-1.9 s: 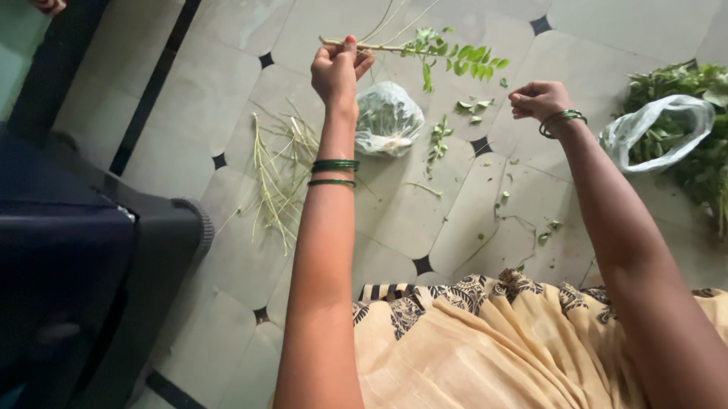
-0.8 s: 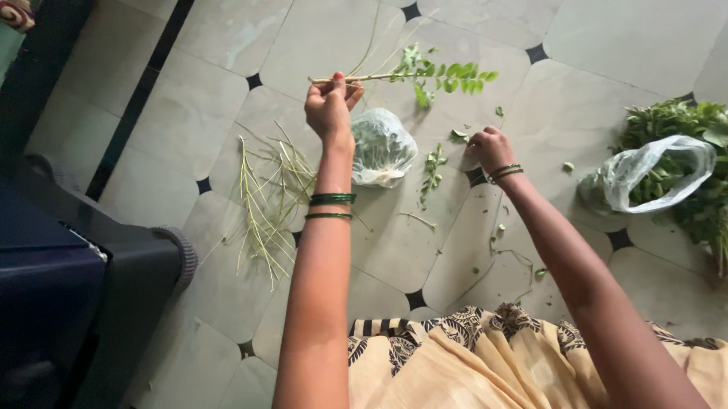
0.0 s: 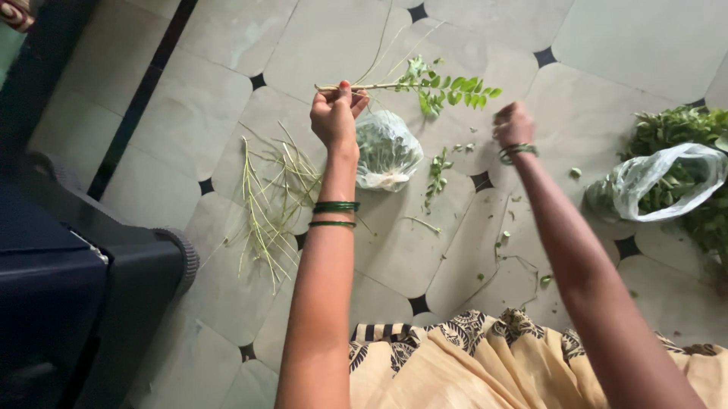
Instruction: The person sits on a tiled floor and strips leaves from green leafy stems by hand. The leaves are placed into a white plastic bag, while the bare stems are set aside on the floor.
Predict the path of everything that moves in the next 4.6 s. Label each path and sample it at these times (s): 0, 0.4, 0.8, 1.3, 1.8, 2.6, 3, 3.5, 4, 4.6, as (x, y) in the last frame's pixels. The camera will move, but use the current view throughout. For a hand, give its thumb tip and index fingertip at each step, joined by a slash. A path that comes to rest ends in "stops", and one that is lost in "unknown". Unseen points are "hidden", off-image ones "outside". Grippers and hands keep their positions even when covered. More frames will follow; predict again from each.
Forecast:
long curry leaf stem: (390, 86) (390, 85) (389, 84) (390, 87) (409, 87) (460, 82) (485, 105) (473, 126) (458, 116) (433, 112)
left hand: (344, 84)/(344, 89) (345, 82)/(345, 88) (344, 80)/(344, 86) (346, 79)/(346, 86) (363, 73)/(363, 83) (412, 59)/(411, 65) (457, 69)/(452, 74) (460, 79)/(447, 90) (446, 73)/(434, 86) (405, 63)/(400, 72)
right hand: (502, 119)/(499, 118) (495, 123)/(503, 118) (497, 116)/(497, 113) (476, 144)/(477, 142) (570, 152)/(571, 153) (645, 160)/(651, 150) (642, 126)/(642, 113) (492, 153)/(499, 146) (482, 149)/(496, 145) (525, 125)/(515, 131)

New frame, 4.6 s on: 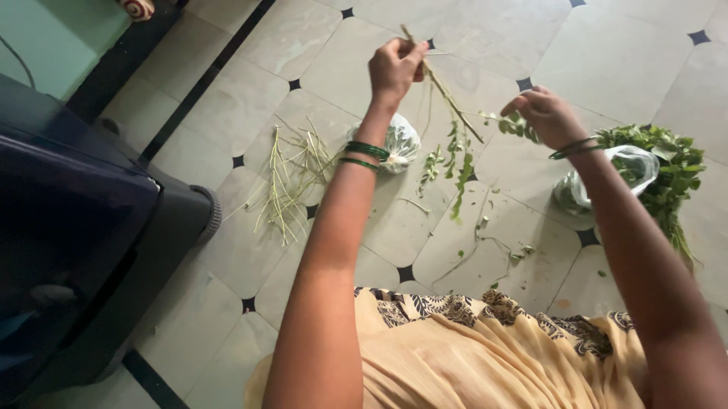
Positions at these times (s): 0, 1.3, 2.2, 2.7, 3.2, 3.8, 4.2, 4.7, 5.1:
long curry leaf stem: (441, 87) (438, 75) (379, 62) (454, 100) (397, 89) (344, 131) (313, 155) stops
small leafy sprig: (431, 167) (431, 167) (431, 167) (431, 167) (431, 167) (431, 167) (436, 152) (431, 145) (451, 107)
left hand: (425, 43)/(419, 52) (414, 50)/(419, 54) (355, 52)/(362, 46) (438, 71)/(445, 73) (375, 72)/(382, 71) (325, 98)/(312, 97) (396, 83)/(388, 78) (412, 121)/(421, 107) (444, 118)/(448, 114)
right hand: (513, 103)/(505, 111) (481, 118)/(468, 127) (552, 124)/(550, 136) (485, 116)/(476, 122) (475, 127)/(479, 141) (481, 143)/(474, 149) (426, 174)/(443, 176) (449, 157)/(451, 153) (475, 107)/(470, 109)

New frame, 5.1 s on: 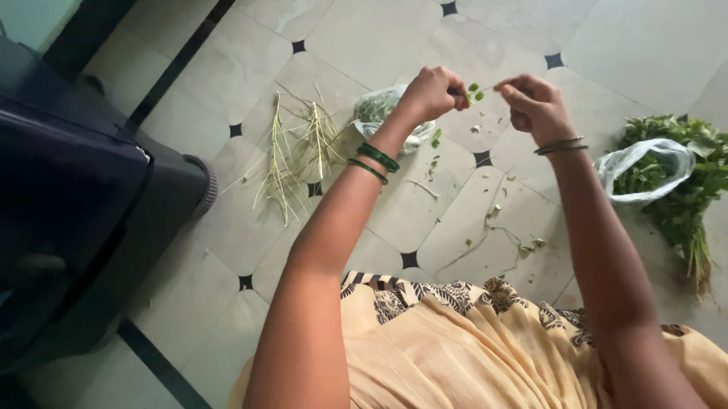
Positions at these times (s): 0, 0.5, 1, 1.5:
small leafy sprig: (474, 93) (491, 123) (503, 134) hidden
left hand: (464, 103)/(468, 99) (501, 93)/(491, 89) (482, 87)/(483, 81) (447, 69)/(453, 69)
right hand: (500, 94)/(494, 95) (508, 85)/(501, 101) (504, 100)/(496, 117) (644, 128)/(630, 133)

